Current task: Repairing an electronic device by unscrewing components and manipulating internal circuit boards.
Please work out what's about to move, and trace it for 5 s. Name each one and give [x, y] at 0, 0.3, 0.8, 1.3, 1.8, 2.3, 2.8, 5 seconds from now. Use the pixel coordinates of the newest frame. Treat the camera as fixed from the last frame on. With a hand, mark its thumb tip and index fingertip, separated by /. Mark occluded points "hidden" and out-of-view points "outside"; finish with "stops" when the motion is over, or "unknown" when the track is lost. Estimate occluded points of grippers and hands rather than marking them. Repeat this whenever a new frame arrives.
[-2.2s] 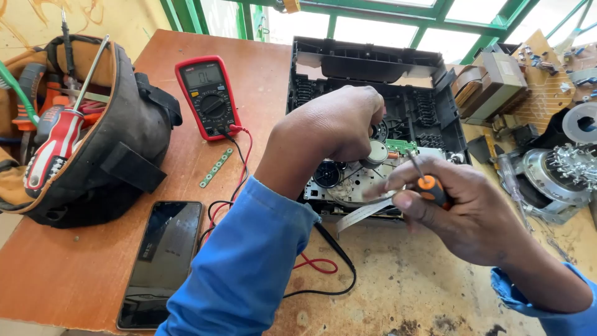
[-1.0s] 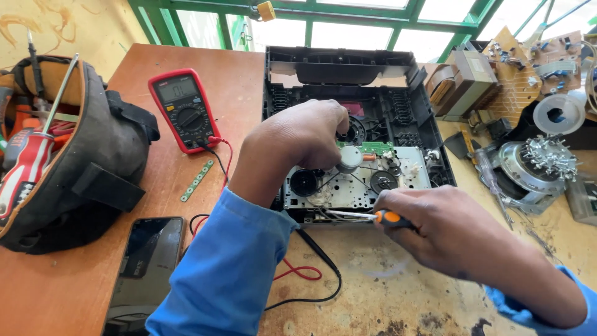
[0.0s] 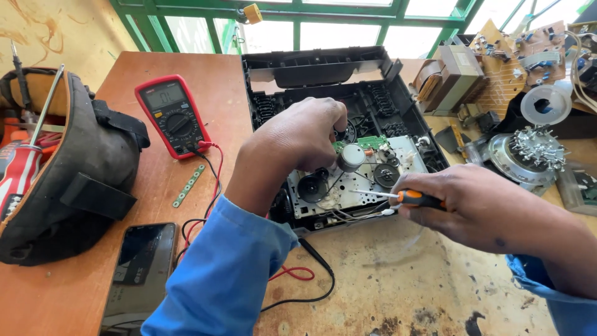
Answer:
black cassette player chassis: [338, 138] [336, 143] [331, 148] [330, 136] [338, 147] [344, 150] [347, 149] [359, 151]
orange and black screwdriver: [409, 197] [424, 178] [448, 143] [445, 124] [456, 114] [475, 111] [459, 125] outside
left hand: [315, 159]/[335, 140] [328, 154]/[341, 147] [369, 157]/[357, 149] [398, 164]/[373, 154] [421, 163]/[392, 139] [402, 153]/[392, 132] [407, 176]/[400, 146] [383, 62]/[357, 2]
right hand: [404, 213]/[397, 201] [412, 195]/[415, 195] [429, 156]/[429, 153] [435, 136]/[438, 137] [443, 125]/[441, 122] [449, 112]/[470, 135] [430, 124]/[441, 143] outside

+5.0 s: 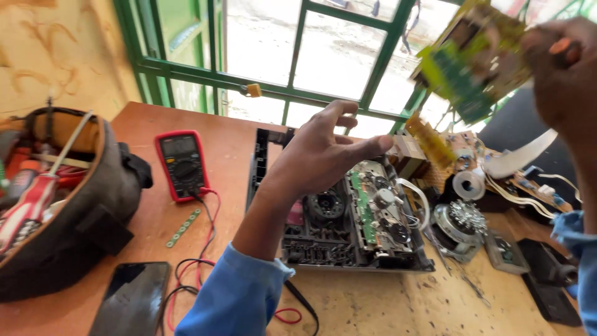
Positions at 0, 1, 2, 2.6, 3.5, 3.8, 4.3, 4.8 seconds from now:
orange and black screwdriver: [562, 47] [383, 180] [368, 230] [378, 230] [402, 190] [401, 191] [396, 194] [400, 199]
large green circuit board: [480, 51] [344, 161] [324, 193] [329, 197] [343, 188] [346, 191] [344, 200] [342, 201]
narrow green circuit board: [455, 84] [322, 203] [324, 263] [321, 272] [307, 254] [308, 256] [310, 259] [311, 266]
left hand: [388, 141]/[359, 102] [318, 159]/[321, 163] [296, 168]/[295, 170] [330, 214]/[327, 158] [340, 208]/[340, 171] [342, 214]/[344, 174] [340, 231]/[346, 182] [332, 238]/[342, 180]
right hand: [532, 36]/[535, 36] [357, 168]/[364, 163] [351, 223]/[353, 217] [351, 230]/[352, 221] [386, 191]/[383, 186] [386, 193]/[383, 188] [385, 197]/[379, 192] [386, 204]/[382, 196]

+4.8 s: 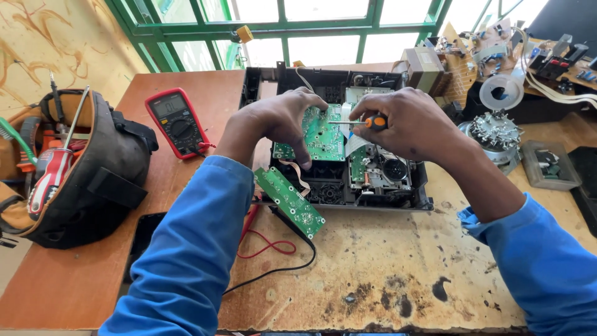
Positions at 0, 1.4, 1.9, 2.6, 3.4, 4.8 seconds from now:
orange and black screwdriver: [375, 122] [345, 182] [336, 173] [341, 180] [340, 185] [345, 180]
narrow green circuit board: [290, 202] [297, 207] [299, 189] [298, 178] [302, 166] [305, 181]
left hand: [307, 173]/[323, 113] [312, 179]/[322, 110] [307, 176]/[324, 113] [308, 140]/[314, 118] [292, 174]/[293, 160] [285, 205]/[284, 179]
right hand: [358, 130]/[357, 122] [315, 213]/[320, 182] [318, 202]/[314, 194] [332, 181]/[324, 179] [319, 173]/[320, 172] [327, 197]/[323, 177]

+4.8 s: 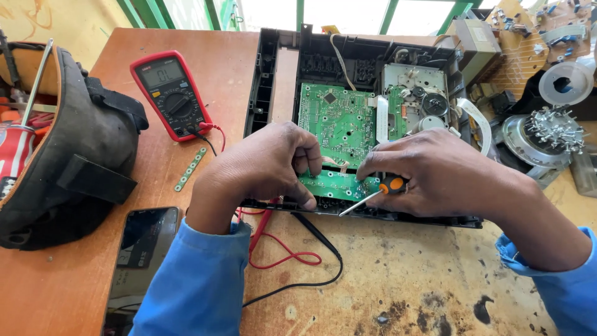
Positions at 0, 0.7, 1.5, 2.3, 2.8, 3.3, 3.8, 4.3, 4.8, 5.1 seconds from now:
orange and black screwdriver: [389, 188] [378, 205] [376, 206] [375, 209] [378, 202] [379, 195] [383, 194] [463, 147] [587, 100] outside
narrow green circuit board: [338, 186] [326, 197] [322, 197] [332, 200] [336, 196] [338, 196] [358, 199] [379, 193] [390, 191] [404, 196]
left hand: [312, 214]/[311, 181] [283, 182]/[301, 181] [266, 93]/[242, 117] [268, 97]/[251, 124] [268, 96]/[250, 120] [273, 101]/[246, 118] [344, 183]/[345, 183] [355, 186]/[350, 196] [419, 201]/[371, 200] [427, 201]/[392, 198]
right hand: [366, 209]/[359, 181] [386, 194]/[342, 194] [391, 193]/[338, 190] [392, 200]/[345, 200] [403, 195]/[346, 191] [404, 192]/[345, 186] [401, 187]/[347, 184] [435, 161]/[401, 148] [534, 122]/[502, 112] [579, 110]/[560, 117]

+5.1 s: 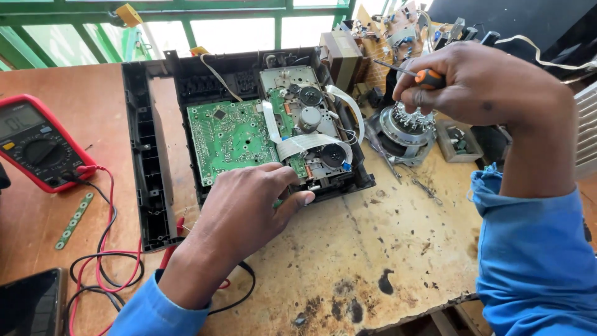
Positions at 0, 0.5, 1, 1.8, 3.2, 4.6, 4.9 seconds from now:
orange and black screwdriver: [425, 77] [418, 105] [415, 140] [409, 161] [286, 176] [281, 183] [282, 182]
narrow green circuit board: [278, 198] [238, 209] [238, 209] [238, 209] [242, 207] [236, 211] [236, 211]
left hand: [312, 196]/[284, 200] [314, 196]/[319, 190] [312, 206]/[301, 200] [339, 217]/[325, 226] [265, 229]/[257, 195] stops
right hand: [404, 97]/[398, 104] [393, 116]/[392, 120] [406, 162]/[410, 167] [407, 176]/[415, 178] [285, 183]/[267, 182] [293, 184]/[282, 183] [294, 184]/[276, 183]

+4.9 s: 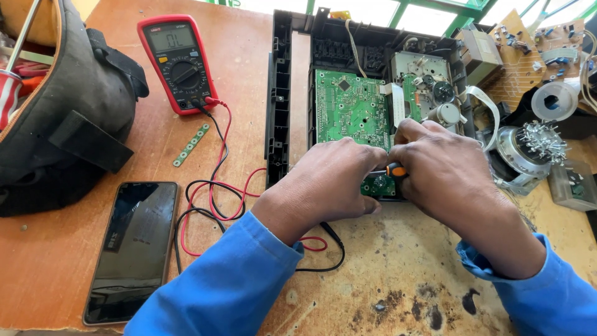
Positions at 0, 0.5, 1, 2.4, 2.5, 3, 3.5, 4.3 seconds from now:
orange and black screwdriver: [396, 170] [400, 170] [451, 167] [456, 140] [456, 140] [453, 150] [442, 147] [439, 149]
narrow green circuit board: [375, 184] [378, 184] [383, 181] [392, 183] stops
left hand: [375, 208]/[374, 173] [376, 210]/[380, 171] [376, 220]/[389, 164] [364, 216]/[394, 166] [366, 219]/[394, 165] [362, 217]/[391, 166] [362, 215]/[390, 167] [362, 208]/[383, 186]
right hand: [411, 176]/[387, 169] [414, 177]/[391, 167] [456, 180]/[463, 166] [438, 157]/[450, 135] [435, 155]/[452, 135] [437, 147]/[454, 124] [439, 135]/[455, 121] [436, 125]/[459, 117]

